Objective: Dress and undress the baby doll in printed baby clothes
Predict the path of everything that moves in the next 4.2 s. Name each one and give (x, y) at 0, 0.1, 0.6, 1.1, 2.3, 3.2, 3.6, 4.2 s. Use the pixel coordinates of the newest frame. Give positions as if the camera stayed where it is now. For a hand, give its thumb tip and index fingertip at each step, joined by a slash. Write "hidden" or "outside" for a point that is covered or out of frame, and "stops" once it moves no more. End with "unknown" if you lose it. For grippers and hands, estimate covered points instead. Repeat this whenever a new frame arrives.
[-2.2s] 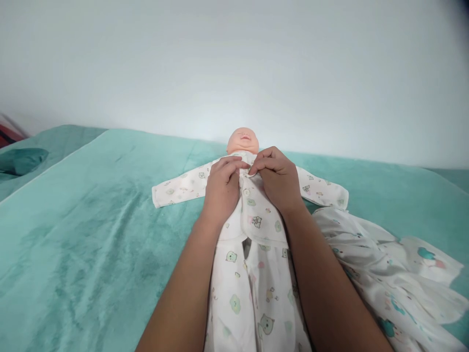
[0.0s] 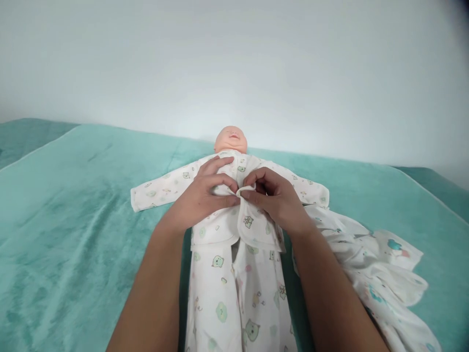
white baby shirt with green animal print: (236, 203) (237, 203) (237, 203) (237, 203) (231, 193) (227, 189) stops
left hand: (238, 199)/(238, 198) (238, 198)/(238, 197) (238, 197)/(238, 196) (241, 195)/(236, 196) (198, 173)/(187, 179) (162, 187)/(171, 165) (199, 172)/(207, 167) (196, 177)/(204, 166)
right hand: (242, 193)/(248, 188) (243, 188)/(250, 184) (246, 187)/(247, 184) (247, 187)/(245, 186) (255, 179)/(257, 172) (259, 175)/(261, 172) (271, 171)/(269, 178) (309, 202)/(312, 201)

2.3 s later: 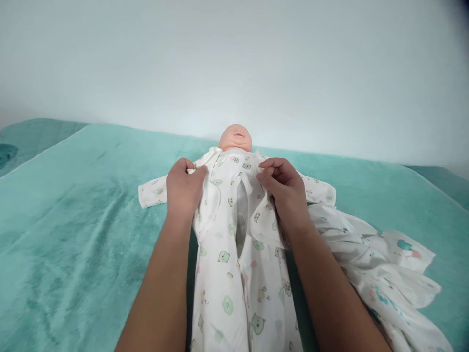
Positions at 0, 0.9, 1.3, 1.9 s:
left hand: (203, 170)/(193, 176) (168, 184)/(177, 163) (204, 170)/(212, 165) (201, 174)/(209, 164)
right hand: (260, 176)/(263, 170) (264, 173)/(266, 170) (276, 169)/(274, 176) (315, 200)/(317, 200)

